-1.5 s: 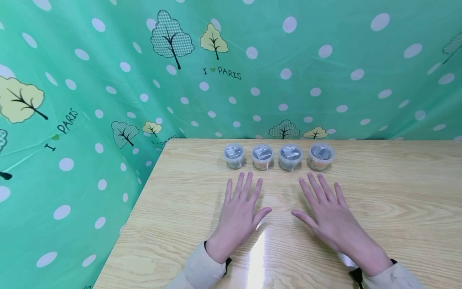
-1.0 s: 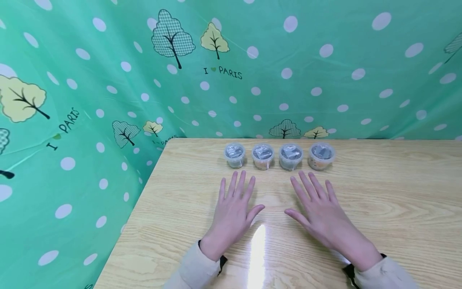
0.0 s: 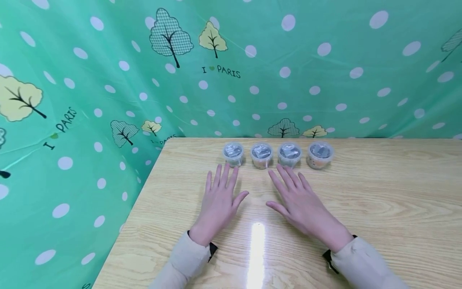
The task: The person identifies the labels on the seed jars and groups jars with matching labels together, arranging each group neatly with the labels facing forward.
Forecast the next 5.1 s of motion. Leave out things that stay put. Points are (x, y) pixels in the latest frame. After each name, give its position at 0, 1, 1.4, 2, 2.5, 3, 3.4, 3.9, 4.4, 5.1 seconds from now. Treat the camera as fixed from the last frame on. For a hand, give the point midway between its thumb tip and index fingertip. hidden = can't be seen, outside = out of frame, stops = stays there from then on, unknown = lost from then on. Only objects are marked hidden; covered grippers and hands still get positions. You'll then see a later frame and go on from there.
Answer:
right hand: (267, 187) (250, 176) (244, 172) (236, 161) (234, 157) unknown

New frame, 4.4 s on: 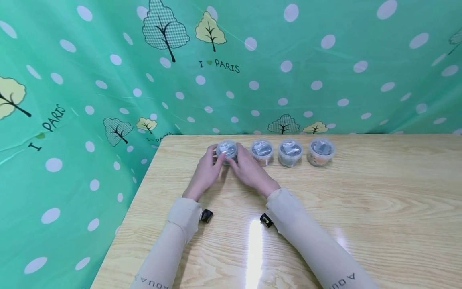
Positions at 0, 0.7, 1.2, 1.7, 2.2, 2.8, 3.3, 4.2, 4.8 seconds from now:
clear seed jar with teal label: (227, 152) (226, 153) (226, 151) (232, 154) (241, 162) (258, 173) (267, 176) (273, 174) (274, 176)
left hand: (219, 148) (217, 149) (216, 147) (223, 151) (232, 159) (247, 170) (256, 171) (261, 167) (264, 169)
right hand: (230, 150) (228, 151) (229, 149) (236, 154) (245, 161) (262, 173) (272, 173) (280, 168) (280, 169)

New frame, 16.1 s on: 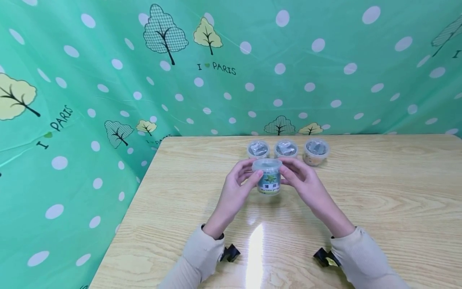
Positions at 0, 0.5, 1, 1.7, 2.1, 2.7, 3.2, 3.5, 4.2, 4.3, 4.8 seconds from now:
clear seed jar with teal label: (268, 176) (267, 177) (254, 177) (240, 181) (237, 185) (234, 186) stops
left hand: (257, 167) (256, 167) (244, 168) (230, 173) (229, 177) (228, 179) (226, 170) (229, 164) (239, 154) (239, 153) (241, 151)
right hand: (277, 164) (275, 166) (261, 167) (244, 174) (240, 179) (236, 183) (245, 169) (254, 165) (262, 159) (260, 158) (258, 157)

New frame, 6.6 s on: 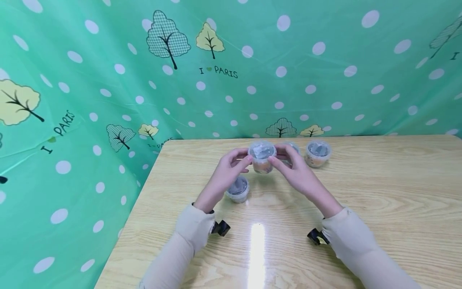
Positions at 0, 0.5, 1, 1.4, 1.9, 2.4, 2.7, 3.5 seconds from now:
clear seed jar with orange label: (262, 157) (268, 163) (272, 170) (277, 172) stops
left hand: (249, 154) (254, 158) (259, 165) (263, 168) stops
right hand: (268, 153) (276, 156) (278, 161) (283, 163) stops

